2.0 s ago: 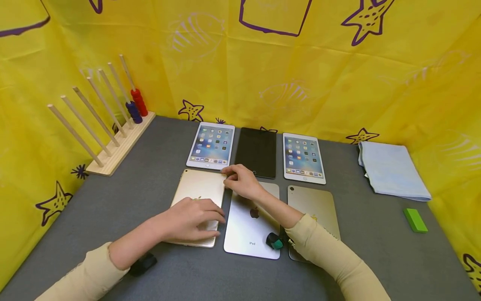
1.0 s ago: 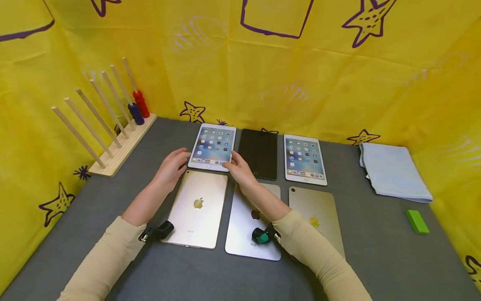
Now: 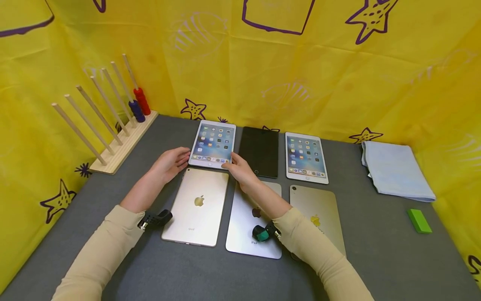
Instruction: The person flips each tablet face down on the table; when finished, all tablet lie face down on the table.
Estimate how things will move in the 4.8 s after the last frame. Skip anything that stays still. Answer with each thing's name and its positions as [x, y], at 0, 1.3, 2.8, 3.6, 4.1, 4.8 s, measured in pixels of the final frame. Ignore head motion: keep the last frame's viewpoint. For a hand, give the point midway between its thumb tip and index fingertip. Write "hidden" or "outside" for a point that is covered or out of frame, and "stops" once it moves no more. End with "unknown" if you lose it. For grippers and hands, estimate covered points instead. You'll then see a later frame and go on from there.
gold tablet with white front: [213, 145] [217, 135] [226, 134] [235, 137] [233, 139] [221, 142]
left hand: [186, 149] [203, 135] [216, 138] [222, 159] [215, 159] [198, 156]
right hand: [223, 158] [218, 158] [219, 136] [241, 138] [244, 144] [233, 155]

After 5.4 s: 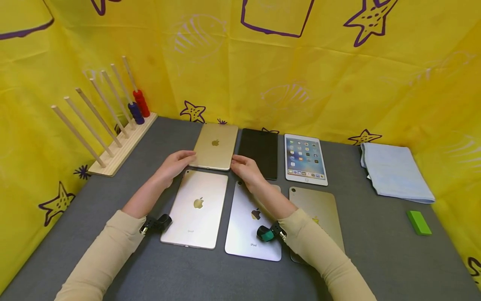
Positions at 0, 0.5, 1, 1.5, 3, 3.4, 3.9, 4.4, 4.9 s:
dark gray tablet with black front: [259, 154] [259, 154] [259, 154] [259, 154] [257, 153] [258, 151] [258, 147] [258, 145] [257, 142]
left hand: [192, 155] [191, 155] [191, 155] [208, 151] [234, 161] [235, 161] [237, 157] [240, 154] [240, 146]
right hand: [228, 161] [226, 162] [223, 164] [239, 157] [272, 166] [272, 167] [260, 165] [248, 155] [246, 148]

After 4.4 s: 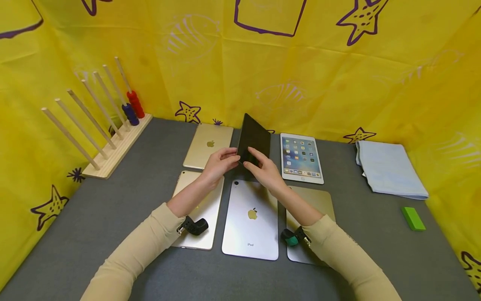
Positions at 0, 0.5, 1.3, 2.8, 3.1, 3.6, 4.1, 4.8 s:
dark gray tablet with black front: [253, 145] [252, 141] [251, 140] [264, 146] [263, 147] [260, 150] [256, 152] [254, 153]
left hand: [235, 154] [235, 146] [240, 147] [247, 168] [244, 167] [239, 167] [237, 167] [235, 167]
right hand: [244, 155] [241, 148] [247, 142] [276, 149] [277, 151] [277, 161] [274, 166] [271, 167]

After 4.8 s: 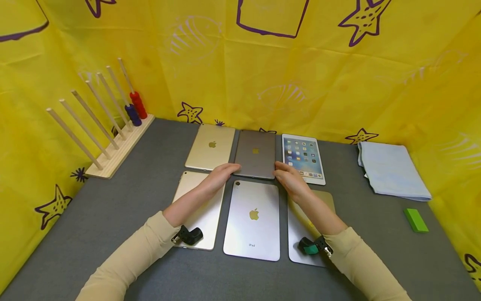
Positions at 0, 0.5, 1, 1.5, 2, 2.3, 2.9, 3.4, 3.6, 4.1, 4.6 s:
gold tablet with white front: [303, 159] [303, 159] [303, 159] [303, 159] [303, 159] [303, 159] [303, 158] [303, 159] [303, 158] [302, 155] [294, 152]
left hand: [237, 167] [237, 168] [237, 167] [250, 166] [277, 170] [282, 171] [286, 170] [283, 168] [283, 168] [285, 166] [279, 161]
right hand: [273, 168] [270, 170] [271, 170] [285, 166] [313, 166] [326, 171] [323, 173] [322, 173] [322, 174] [319, 174] [306, 173]

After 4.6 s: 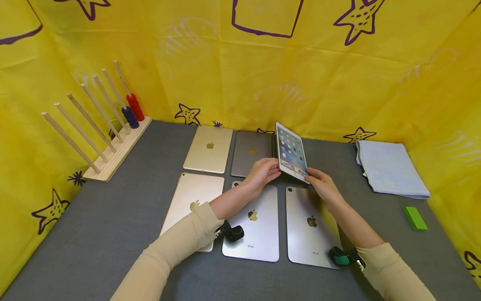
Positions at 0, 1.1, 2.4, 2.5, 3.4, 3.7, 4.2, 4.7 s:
gold tablet with white front: [292, 152] [288, 147] [294, 145] [294, 146] [304, 151] [305, 153] [303, 156] [302, 159]
left hand: [276, 161] [276, 155] [286, 159] [285, 162] [285, 174] stops
right hand: [304, 173] [282, 158] [295, 151] [295, 151] [319, 153] [325, 160] [327, 168] [324, 173]

